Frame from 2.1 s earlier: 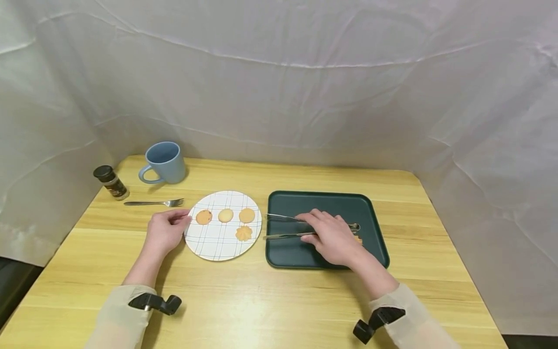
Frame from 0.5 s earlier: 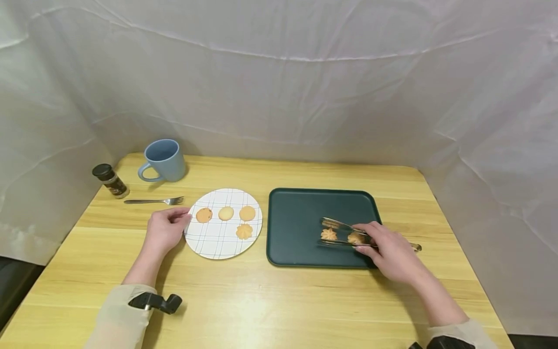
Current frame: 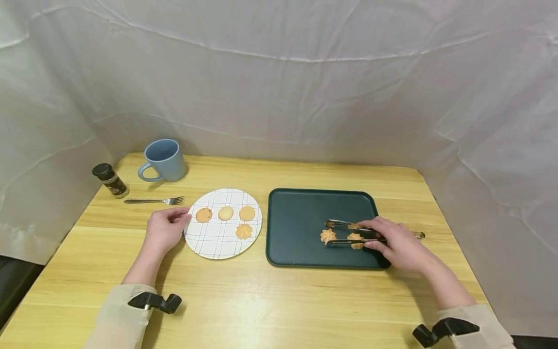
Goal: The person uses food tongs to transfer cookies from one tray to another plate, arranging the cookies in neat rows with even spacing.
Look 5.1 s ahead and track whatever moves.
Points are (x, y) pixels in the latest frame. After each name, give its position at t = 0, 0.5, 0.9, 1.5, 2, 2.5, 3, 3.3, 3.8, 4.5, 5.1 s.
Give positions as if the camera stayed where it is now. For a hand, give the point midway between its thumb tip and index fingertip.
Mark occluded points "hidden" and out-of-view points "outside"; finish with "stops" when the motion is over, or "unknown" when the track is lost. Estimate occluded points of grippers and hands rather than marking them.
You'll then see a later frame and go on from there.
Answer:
metal food tongs: (373, 235) (369, 232) (368, 232) (358, 226) (331, 221) (304, 221) (281, 222) (271, 223) (263, 224) (262, 225) (285, 226)
flower-shaped swirl cookie: (328, 236) (326, 232) (326, 231) (315, 225) (286, 223) (262, 225) (240, 227) (231, 229) (225, 231) stops
right hand: (362, 233) (358, 231) (357, 232) (348, 226) (319, 223) (293, 222) (271, 224) (261, 225) (253, 226) (252, 227) (275, 227)

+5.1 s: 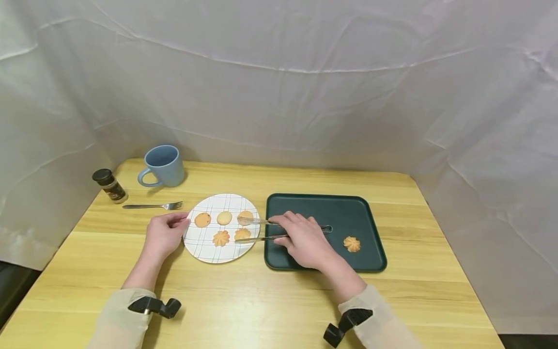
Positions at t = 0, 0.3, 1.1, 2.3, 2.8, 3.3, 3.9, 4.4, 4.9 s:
metal food tongs: (283, 230) (305, 232) (363, 240) (397, 247) (394, 246) (394, 245) (376, 238) (351, 233) (326, 231)
flower-shaped swirl cookie: (351, 244) (351, 244) (351, 244) (352, 243) (350, 240) (349, 238) (333, 232) (308, 231) (283, 233)
right hand: (273, 230) (293, 232) (349, 238) (383, 244) (381, 244) (381, 242) (364, 236) (340, 234) (315, 233)

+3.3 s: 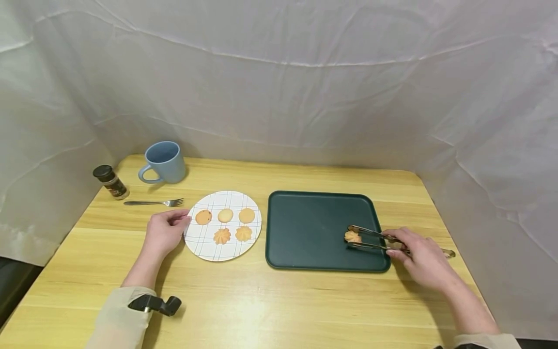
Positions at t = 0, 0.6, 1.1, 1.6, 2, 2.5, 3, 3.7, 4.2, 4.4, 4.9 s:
metal food tongs: (398, 245) (380, 238) (354, 233) (329, 231) (312, 227) (292, 226) (273, 225) (250, 222) (242, 223) (240, 225) (238, 226)
flower-shaped swirl cookie: (352, 238) (335, 232) (310, 230) (285, 232) (270, 231) (250, 230) (231, 232) (210, 231) (203, 231) stops
right hand: (385, 242) (368, 236) (343, 233) (317, 232) (301, 229) (282, 228) (262, 227) (239, 225) (232, 225) stops

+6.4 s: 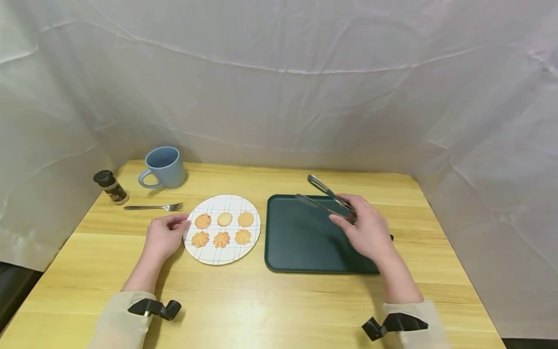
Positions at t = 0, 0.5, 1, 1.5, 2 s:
metal food tongs: (345, 211) (393, 215) (415, 220) (419, 233) (418, 236)
right hand: (335, 207) (384, 206) (411, 215) (416, 227) (416, 231)

